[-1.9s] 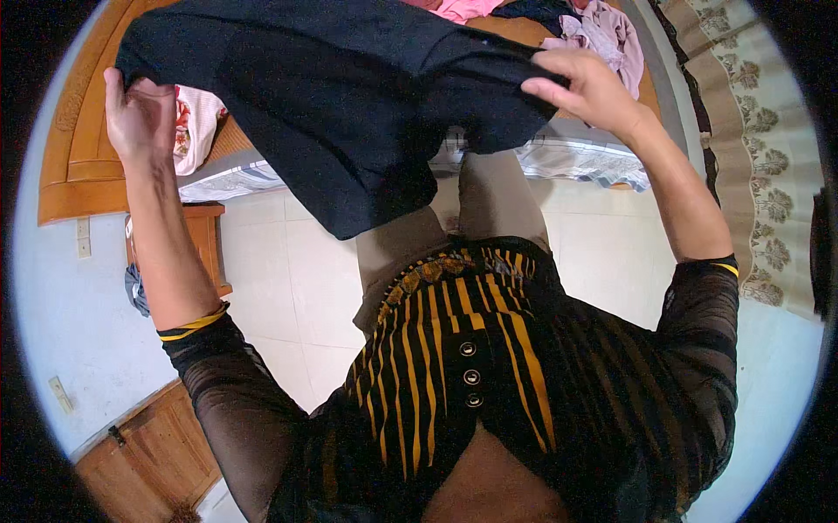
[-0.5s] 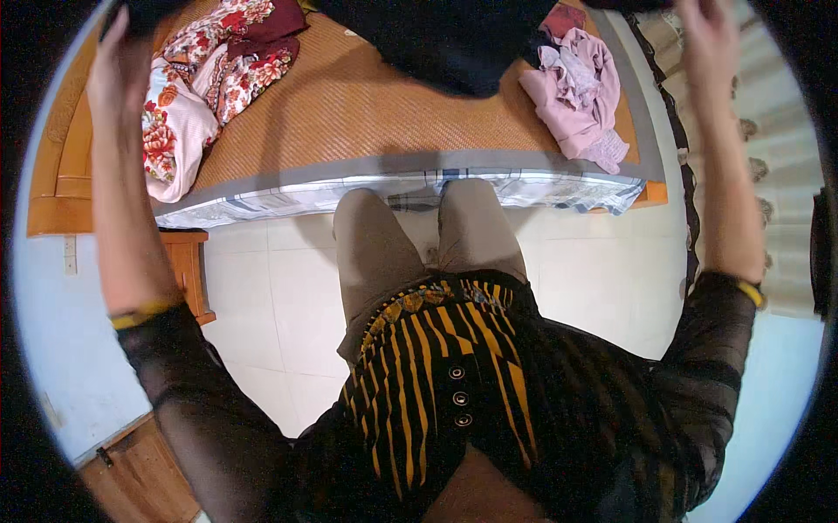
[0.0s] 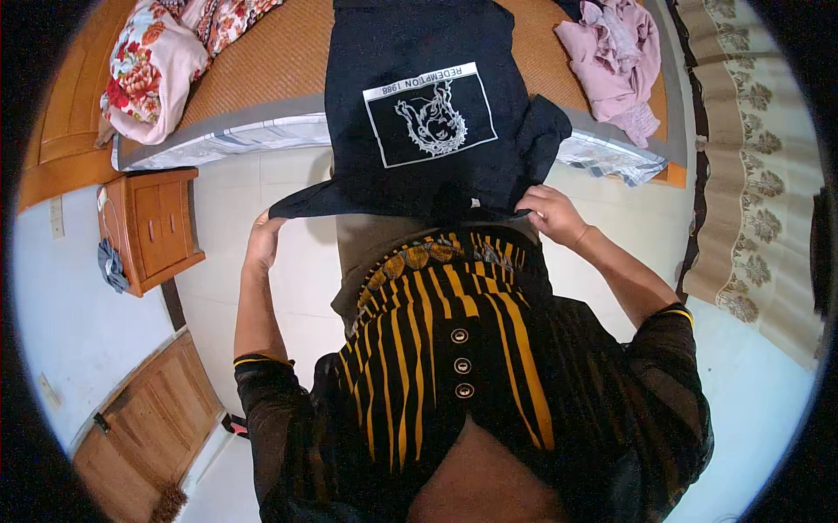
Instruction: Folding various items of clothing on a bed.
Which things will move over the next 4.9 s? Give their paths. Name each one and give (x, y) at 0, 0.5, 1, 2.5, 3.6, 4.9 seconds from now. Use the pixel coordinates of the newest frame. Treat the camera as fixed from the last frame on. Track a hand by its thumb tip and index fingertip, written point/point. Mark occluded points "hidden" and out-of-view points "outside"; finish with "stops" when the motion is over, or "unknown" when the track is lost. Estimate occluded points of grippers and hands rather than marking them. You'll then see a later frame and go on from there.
black T-shirt with white graphic print: (426, 105) (414, 128) (415, 132) (416, 112) (429, 118) (424, 118)
left hand: (284, 220)/(291, 206) (269, 242)/(274, 236) (397, 261)/(393, 238) (374, 232)/(372, 232) (372, 229)/(371, 233) (325, 144)/(325, 134)
right hand: (532, 216)/(523, 209) (516, 244)/(514, 234) (506, 249)/(507, 237) (504, 1)/(494, 1) (539, 19)/(537, 20) (473, 217)/(476, 208)

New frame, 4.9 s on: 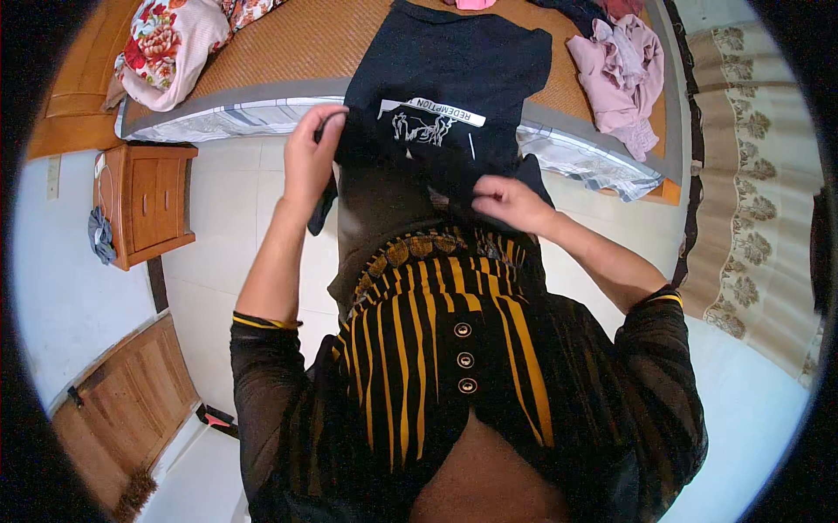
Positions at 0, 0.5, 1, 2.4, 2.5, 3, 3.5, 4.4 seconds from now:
black T-shirt with white graphic print: (439, 105) (433, 43) (564, 2) (473, 177) (474, 177) (477, 183) (450, 180) (492, 167)
left hand: (341, 117)/(341, 109) outside unknown
right hand: (476, 207)/(479, 200) (592, 90)/(589, 91) unknown

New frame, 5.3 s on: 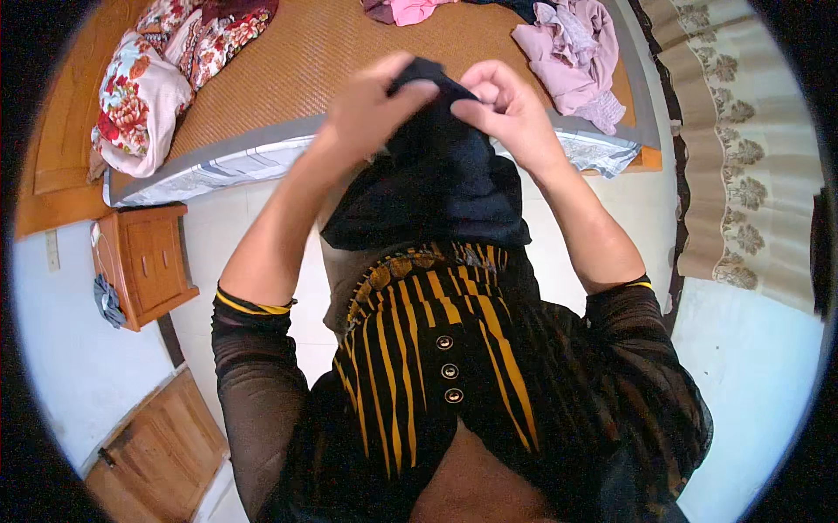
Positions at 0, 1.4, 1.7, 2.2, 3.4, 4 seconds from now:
black T-shirt with white graphic print: (432, 177) (407, 159) (360, 73) (376, 30) (364, 193) (341, 195)
left hand: (440, 99)/(428, 83) (183, 15)/(231, 21) unknown
right hand: (460, 107)/(465, 92) (433, 146)/(396, 90) (419, 23)/(405, 1) unknown

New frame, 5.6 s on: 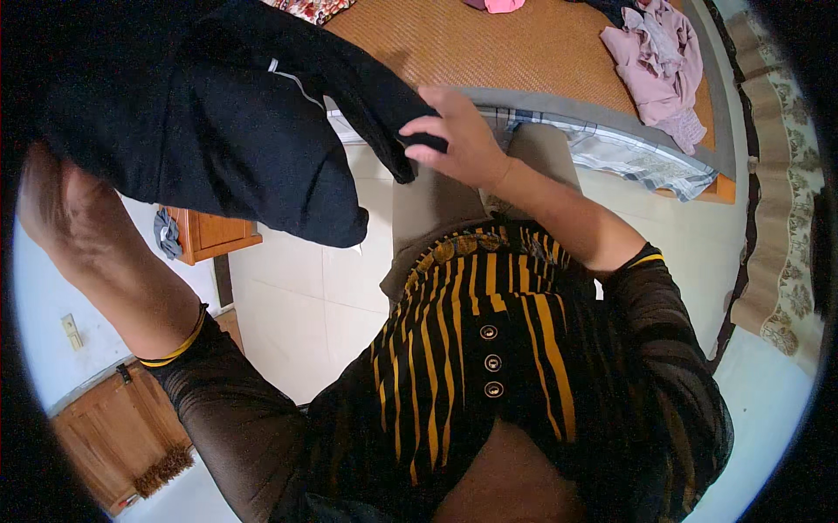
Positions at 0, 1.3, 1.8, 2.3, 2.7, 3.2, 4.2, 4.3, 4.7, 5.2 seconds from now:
black T-shirt with white graphic print: (216, 124) (226, 171) (245, 131) (304, 85) (489, 184) (468, 191) (472, 186) (471, 186) (467, 188) (462, 171)
right hand: (415, 155)/(414, 127) (451, 144)/(450, 134) (398, 216)/(398, 175) (529, 109)/(528, 100) (645, 179)/(629, 171) (583, 164)/(584, 161) (602, 163)/(593, 163) (593, 160)/(585, 166) (577, 161)/(570, 148) (592, 160)/(584, 150)

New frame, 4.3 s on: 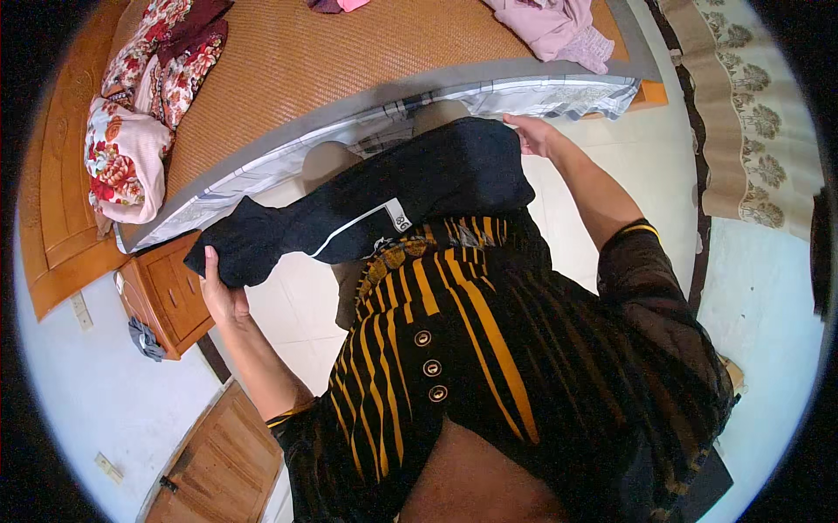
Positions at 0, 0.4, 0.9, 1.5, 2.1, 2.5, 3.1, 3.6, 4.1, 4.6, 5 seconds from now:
black T-shirt with white graphic print: (382, 196) (379, 200) (365, 187) (262, 20) (359, 71) (361, 72) (351, 82) (348, 86) (342, 85) (343, 78) (329, 86)
left hand: (208, 250)/(210, 240) (208, 251)/(211, 241) (184, 258)/(186, 248) (104, 111)/(110, 107) (276, 188)/(273, 182) (267, 180)/(279, 179) (293, 188)/(295, 186) (278, 183)/(285, 177) (236, 156)/(246, 150) (267, 151)/(274, 153) (248, 150)/(249, 148)
right hand: (502, 117)/(497, 125) (485, 125)/(475, 114) (498, 119)/(488, 112) outside (510, 52)/(513, 53) (408, 49)/(397, 30) (464, 40)/(451, 23) (327, 143)/(306, 133) (324, 89)/(334, 81) (334, 101)/(340, 90) (316, 143)/(304, 114)

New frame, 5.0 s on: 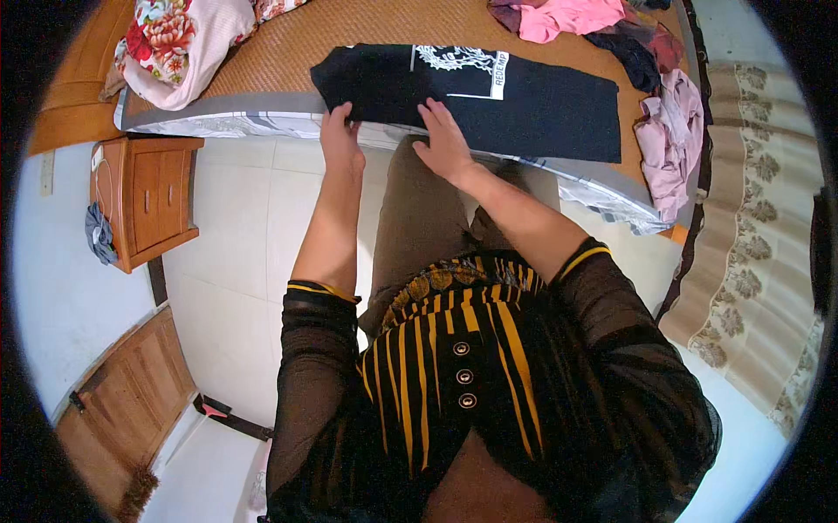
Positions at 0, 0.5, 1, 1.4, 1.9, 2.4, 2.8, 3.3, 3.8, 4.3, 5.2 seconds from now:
black T-shirt with white graphic print: (471, 98) (532, 111) (530, 108) (527, 107) (465, 90) (463, 89) (440, 86) (434, 89) (485, 77) (494, 84) (479, 80)
left hand: (348, 103)/(347, 101) (502, 127)/(496, 117) (447, 108)/(437, 94) (454, 82)/(456, 82) (346, 91)/(344, 89) (466, 105)/(464, 70) (468, 100)/(460, 69) (356, 115)/(347, 117) (499, 107)/(489, 81) (486, 133)/(480, 115) (455, 109)/(456, 82)
right hand: (421, 140)/(427, 105) (478, 181)/(479, 159) (519, 97)/(522, 80) (499, 89)/(507, 74) (562, 88)/(560, 85) (546, 82)/(539, 85) (486, 95)/(492, 70) (467, 132)/(458, 112) (488, 153)/(483, 131) (529, 209)/(525, 203) (534, 207)/(527, 200)

